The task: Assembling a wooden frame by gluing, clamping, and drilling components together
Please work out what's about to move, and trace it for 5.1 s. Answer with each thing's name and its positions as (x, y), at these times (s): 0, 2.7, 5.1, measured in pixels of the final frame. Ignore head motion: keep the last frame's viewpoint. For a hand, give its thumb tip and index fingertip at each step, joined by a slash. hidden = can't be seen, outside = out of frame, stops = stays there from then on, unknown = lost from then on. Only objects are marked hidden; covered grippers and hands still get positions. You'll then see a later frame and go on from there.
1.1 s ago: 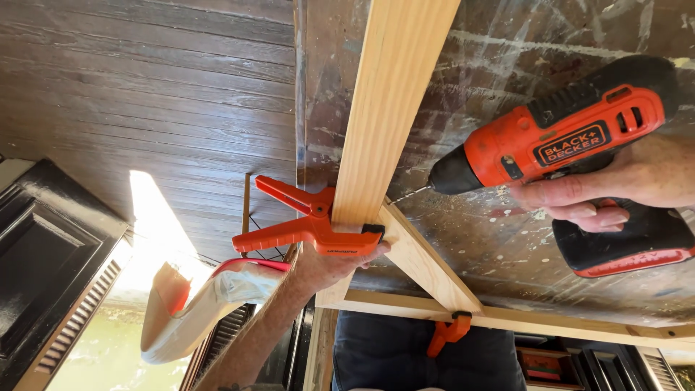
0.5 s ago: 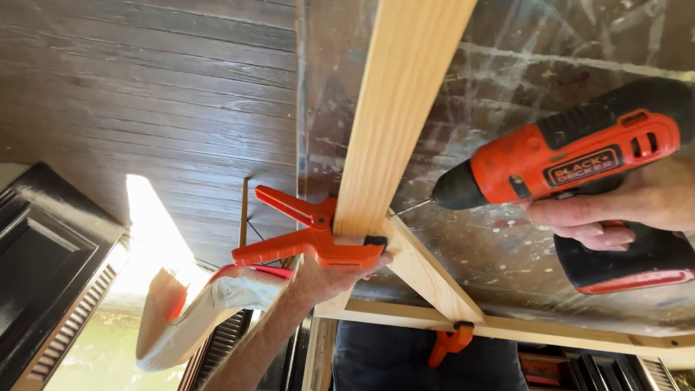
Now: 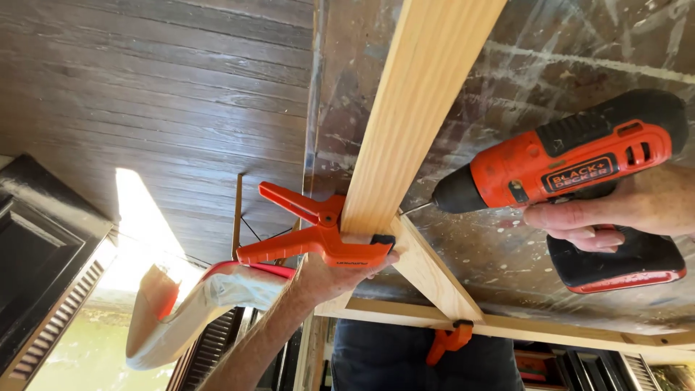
orange and black cordless drill: (579, 174) (631, 220) outside
left hand: (390, 262)/(375, 260) (337, 247)/(345, 251) (368, 238)/(363, 232)
right hand: (535, 222)/(561, 234) (588, 256)/(559, 252) outside

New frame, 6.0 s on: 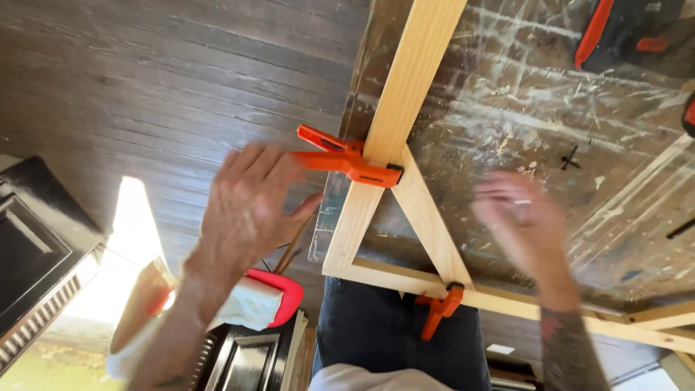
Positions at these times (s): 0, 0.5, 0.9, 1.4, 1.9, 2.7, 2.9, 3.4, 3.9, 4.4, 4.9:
orange spring clamp: (350, 160) (357, 168) (324, 157) (237, 136) (502, 139) (483, 144) stops
short mitered wooden brace: (430, 223) (437, 231) (432, 227) (435, 225) (439, 243) (431, 229) (438, 227) (443, 222) (440, 218) (443, 221) (430, 220)
left hand: (326, 197)/(303, 180) (336, 171)/(335, 149) (306, 159)/(300, 148) (228, 147)/(236, 131) (477, 152)/(522, 109) (401, 208)/(385, 192) (403, 205)/(382, 190) (390, 206)/(374, 192) (386, 202)/(370, 195) (394, 209)/(354, 185) (462, 257)/(430, 230)
right hand: (491, 204)/(494, 192) (380, 201)/(406, 175) (390, 200)/(407, 188) (399, 202)/(408, 190) (400, 201)/(400, 175) (389, 196)/(397, 186) (393, 194)/(406, 182) (406, 192)/(413, 178) (410, 193)/(413, 173) (489, 244)/(494, 237) (415, 317)/(429, 306)

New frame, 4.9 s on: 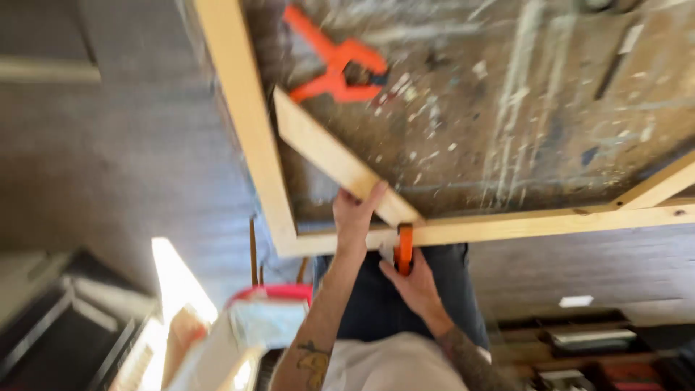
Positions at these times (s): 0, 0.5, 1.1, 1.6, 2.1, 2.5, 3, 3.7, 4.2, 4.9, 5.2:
orange and black cordless drill: outside outside outside outside outside (441, 94) (405, 352) (458, 304) (493, 287) (505, 288) (506, 294)
orange spring clamp: (404, 248) (398, 229) (404, 229) (405, 257) stops
short mitered wooden brace: (342, 161) (343, 157) (484, 132) (523, 97) stops
thin metal drill bit: hidden hidden hidden hidden hidden hidden (370, 288) (448, 257) (488, 236) (464, 137) (486, 93)
left hand: (388, 185)/(361, 174) (393, 175)/(369, 165) (514, 170)/(484, 155) (523, 240)/(484, 178) (226, 295)/(256, 291) (274, 304)/(283, 288) (429, 364)/(428, 342) (485, 283)/(473, 291) (487, 293)/(474, 249) (469, 141)/(458, 134) (455, 177)/(440, 166)
right hand: (379, 263)/(401, 251) (385, 246)/(398, 239) (377, 260)/(390, 250) (395, 272)/(406, 254) outside (389, 141)/(410, 86) (412, 325)/(391, 283) (468, 292)/(454, 270) (503, 267)/(504, 256) (515, 276)/(516, 264) (515, 281)/(517, 268)

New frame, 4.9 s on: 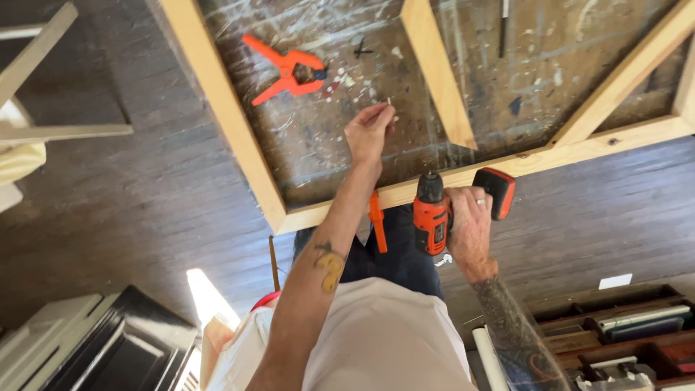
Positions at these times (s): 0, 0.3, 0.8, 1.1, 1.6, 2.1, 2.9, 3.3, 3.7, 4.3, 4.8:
orange and black cordless drill: (440, 215) (444, 222) (413, 135) (412, 137) (408, 139) (408, 139) (388, 144) (295, 93) (295, 93) (273, 87) (264, 82)
thin metal drill bit: (389, 105) (403, 71) (403, 71) (403, 71) (403, 71) (403, 71) (403, 71) (403, 71) (403, 71) (403, 71) hidden
left hand: (392, 108)/(387, 105) (389, 137)/(379, 133) (254, 175)/(246, 174) (252, 137)/(215, 126) (236, 135)/(223, 125) (173, 62)/(178, 68) (299, 150)/(292, 139) (263, 97)/(271, 97) (262, 107)/(270, 108) (256, 110)/(260, 114) (247, 111)/(255, 114)
right hand: (444, 202)/(442, 193) (447, 208)/(447, 197) (382, 148)/(393, 129) (378, 140)/(387, 125) (427, 203)/(432, 193) (415, 233)/(414, 228) (357, 152)/(366, 139) (302, 126)/(312, 128) (302, 122)/(306, 122) (279, 113)/(279, 111) (273, 109)/(274, 108)

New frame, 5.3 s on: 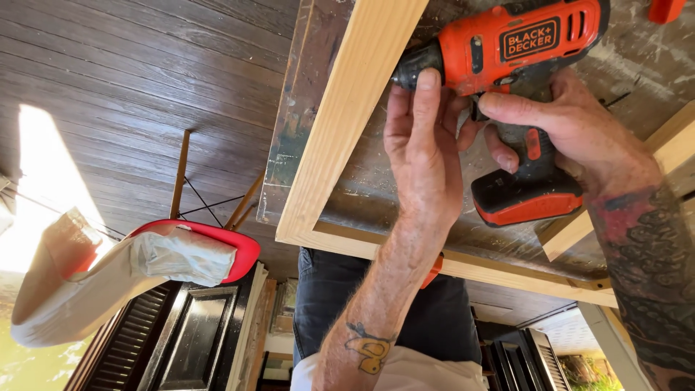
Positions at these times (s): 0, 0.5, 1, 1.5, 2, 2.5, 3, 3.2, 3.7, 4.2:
left hand: (428, 79)/(425, 84) (423, 71)/(426, 90) (426, 83)/(421, 97) (426, 84)/(423, 97) (425, 75)/(429, 88) (431, 69)/(444, 75) (431, 90)/(433, 79) (426, 75)/(435, 81) (437, 73)/(443, 66) (422, 63)/(432, 67)

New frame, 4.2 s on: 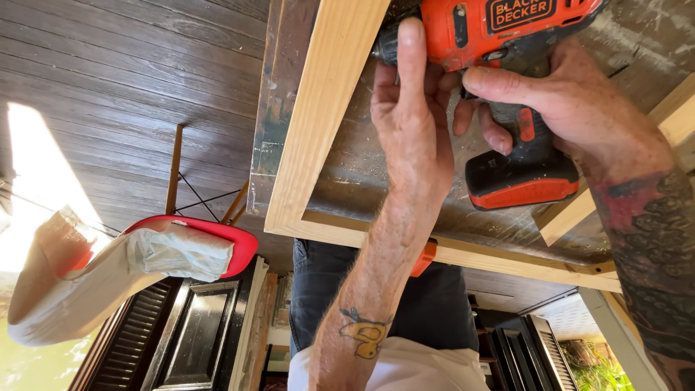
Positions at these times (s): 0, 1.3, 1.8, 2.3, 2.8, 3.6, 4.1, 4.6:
orange and black cordless drill: (510, 30) (505, 25) (506, 20) (509, 21) (507, 19) (500, 24) (497, 21) (503, 18)
left hand: (408, 42)/(420, 48) (404, 48)/(424, 56) (399, 39)/(411, 66) (399, 34)/(420, 58) (441, 105)/(441, 87) (390, 89)/(314, 38) (359, 82)/(314, 33) (373, 89)/(312, 29)
right hand: (465, 80)/(453, 75) (460, 78)/(439, 72) (462, 76)/(441, 68) (463, 76)/(442, 70) (464, 78)/(443, 74) (479, 80)/(434, 91) (462, 84)/(451, 95) (470, 82)/(449, 94)

